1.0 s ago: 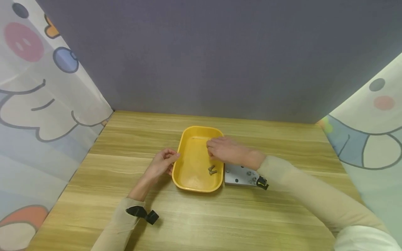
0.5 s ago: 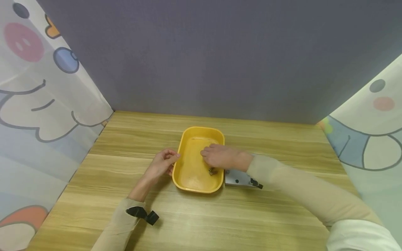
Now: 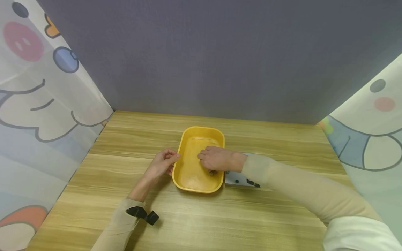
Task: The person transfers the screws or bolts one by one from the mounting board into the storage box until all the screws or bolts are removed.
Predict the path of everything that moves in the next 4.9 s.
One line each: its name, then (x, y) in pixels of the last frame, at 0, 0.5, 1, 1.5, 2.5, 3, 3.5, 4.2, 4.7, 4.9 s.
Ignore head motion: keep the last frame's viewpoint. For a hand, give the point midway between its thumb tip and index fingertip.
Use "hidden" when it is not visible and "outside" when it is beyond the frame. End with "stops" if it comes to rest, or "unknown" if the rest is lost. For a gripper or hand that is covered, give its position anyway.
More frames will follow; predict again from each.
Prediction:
right hand: (206, 166) (206, 166) (208, 165) (209, 167) (221, 157) (230, 157) (239, 158) (248, 158) (252, 159) (254, 160)

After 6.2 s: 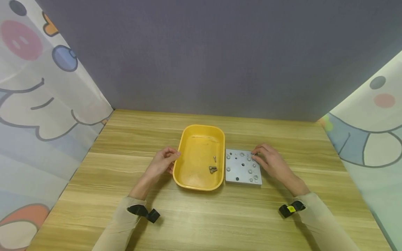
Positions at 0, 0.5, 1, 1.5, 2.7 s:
metal bolt: (254, 154) (254, 154) (255, 153) (254, 152) (235, 144)
right hand: (255, 158) (255, 157) (256, 155) (256, 154) (234, 145)

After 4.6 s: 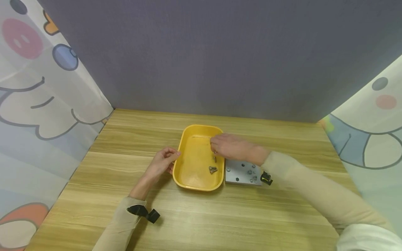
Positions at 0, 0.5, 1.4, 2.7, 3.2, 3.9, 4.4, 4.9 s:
metal bolt: (214, 153) (210, 157) hidden (212, 164) stops
right hand: (214, 156) (212, 159) (210, 160) (213, 159) (215, 159) (223, 151) (228, 150) (234, 152)

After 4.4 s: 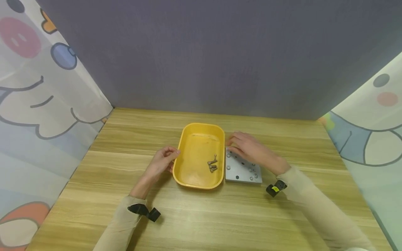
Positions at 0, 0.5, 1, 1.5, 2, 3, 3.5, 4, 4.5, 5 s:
right hand: (228, 149) (234, 151) (237, 153) (240, 155) (241, 155) (241, 155) (242, 154) stops

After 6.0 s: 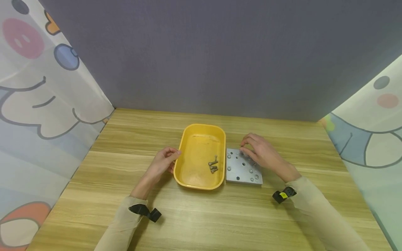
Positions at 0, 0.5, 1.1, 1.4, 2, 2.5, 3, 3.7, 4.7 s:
metal bolt: (242, 147) (238, 146) (232, 145) (228, 145) (220, 148) (215, 151) (210, 155) hidden hidden
right hand: (242, 149) (238, 148) (231, 147) (227, 148) (218, 151) (215, 154) (211, 160) (207, 164) (206, 162)

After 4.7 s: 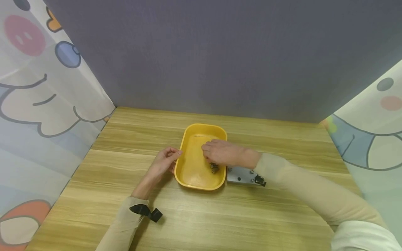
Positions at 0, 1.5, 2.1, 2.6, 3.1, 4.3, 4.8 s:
right hand: (207, 162) (228, 156) (241, 158) (252, 162) (259, 171) (259, 182) (260, 181)

